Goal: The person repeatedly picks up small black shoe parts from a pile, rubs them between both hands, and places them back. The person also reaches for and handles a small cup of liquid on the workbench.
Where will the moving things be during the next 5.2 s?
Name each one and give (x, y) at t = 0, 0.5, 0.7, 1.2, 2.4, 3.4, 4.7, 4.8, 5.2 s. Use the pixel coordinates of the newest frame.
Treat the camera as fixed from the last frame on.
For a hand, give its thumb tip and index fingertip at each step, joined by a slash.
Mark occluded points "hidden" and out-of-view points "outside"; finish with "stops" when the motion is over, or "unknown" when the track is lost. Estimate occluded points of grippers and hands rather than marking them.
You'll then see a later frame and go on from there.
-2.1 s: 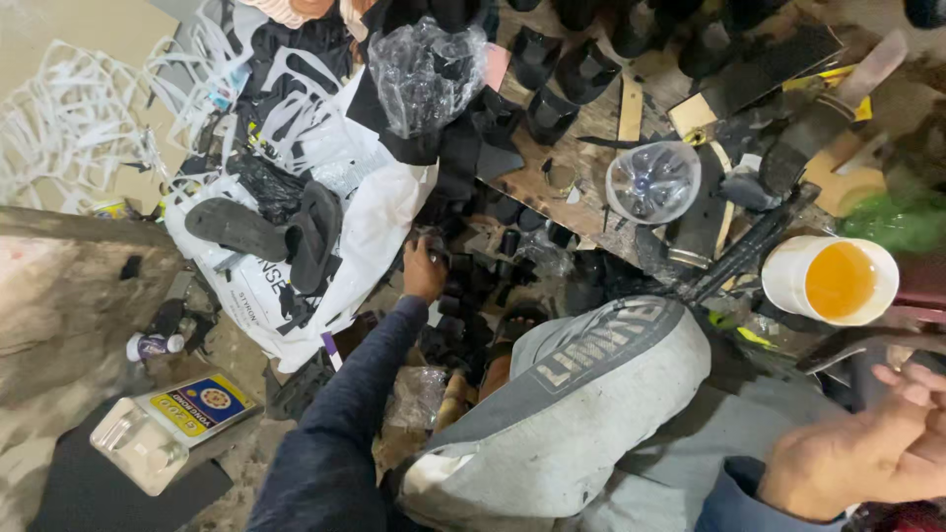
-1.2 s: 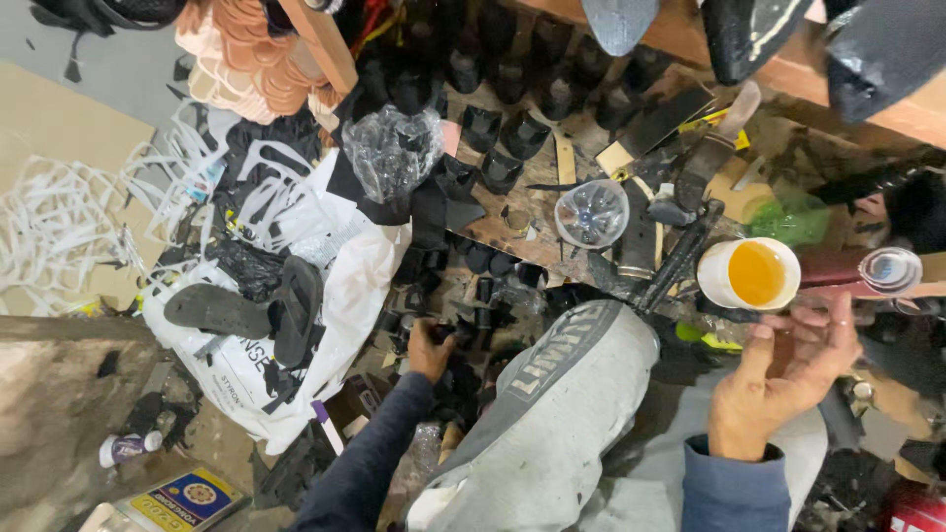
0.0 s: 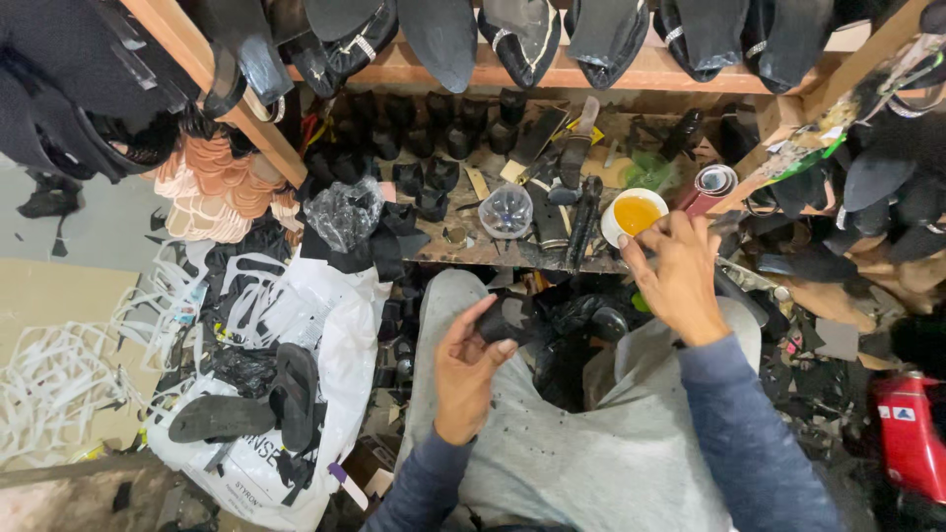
black shoe heel block: (506, 319) (549, 315) (536, 314) (530, 321) (525, 319) (445, 241) (485, 157) stops
left hand: (510, 342)/(493, 297) (570, 349)/(531, 317) (562, 351)/(522, 319) (547, 354)/(517, 313) (477, 305)/(527, 292) (441, 244)/(447, 229) (412, 364)/(403, 353) (429, 380)/(418, 367) (424, 362)/(404, 346)
right hand: (622, 245)/(629, 240) (600, 371)/(565, 287) (593, 375)/(557, 310) (583, 388)/(550, 315) (552, 404)/(515, 348) (662, 249)/(678, 208) (692, 277)/(727, 235) (690, 279)/(720, 240) (656, 269)/(697, 231)

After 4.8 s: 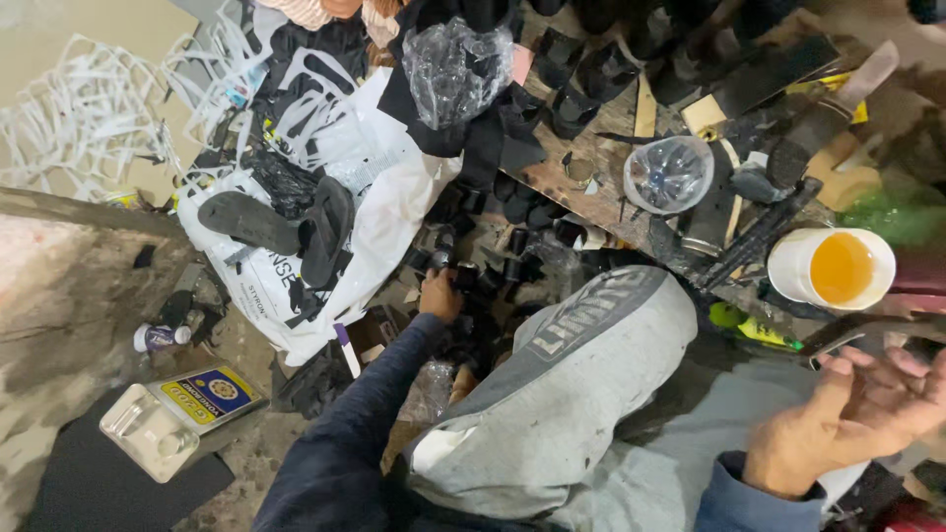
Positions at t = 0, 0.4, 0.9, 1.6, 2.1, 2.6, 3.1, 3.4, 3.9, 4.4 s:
black shoe heel block: hidden hidden (462, 276) (500, 311) (520, 322) (635, 377) (633, 392) (621, 379) (620, 395) (607, 345)
left hand: (458, 278)/(454, 260) (461, 256)/(448, 230) (443, 270)/(456, 257) (488, 330)/(492, 261) (510, 349)/(517, 285) (644, 421)/(611, 372) (641, 428)/(621, 390) (618, 411)/(626, 359) (583, 395)/(638, 337) (554, 329)/(618, 296)
right hand: (836, 372)/(925, 359) (807, 345)/(908, 336) (786, 334)/(870, 317) (772, 290)/(852, 258) (801, 264)/(828, 254) outside/(695, 410) outside/(696, 390) outside/(676, 404) (650, 520)/(642, 404) (595, 484)/(619, 406)

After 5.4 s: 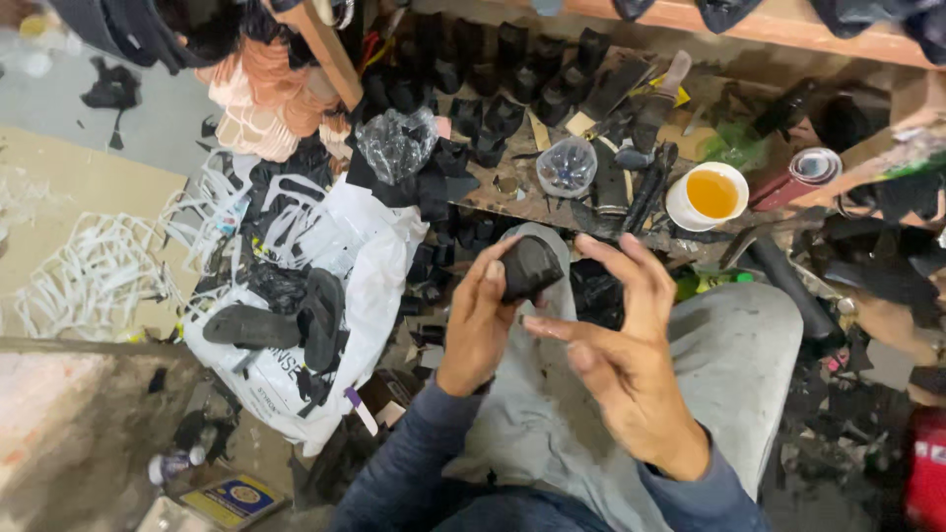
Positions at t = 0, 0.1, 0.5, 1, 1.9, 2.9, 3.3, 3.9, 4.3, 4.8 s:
black shoe heel block: (529, 267) (476, 237) (405, 320) (453, 262) (584, 108) hidden hidden hidden hidden hidden
left hand: (490, 263)/(521, 239) (443, 247)/(483, 232) (422, 312)/(401, 306) (476, 304)/(456, 284) (600, 126)/(581, 75) (582, 154)/(582, 124) (450, 375)/(438, 356) (476, 311)/(455, 309) (455, 366)/(441, 335) (481, 419)/(479, 393)
right hand: (568, 351)/(539, 325) (660, 313)/(646, 251) (774, 246)/(778, 226) (784, 266)/(787, 250) (703, 243)/(752, 207) (706, 249)/(764, 211) (747, 257)/(765, 232) (769, 260)/(758, 273) (784, 284)/(773, 278) (774, 247)/(763, 250)

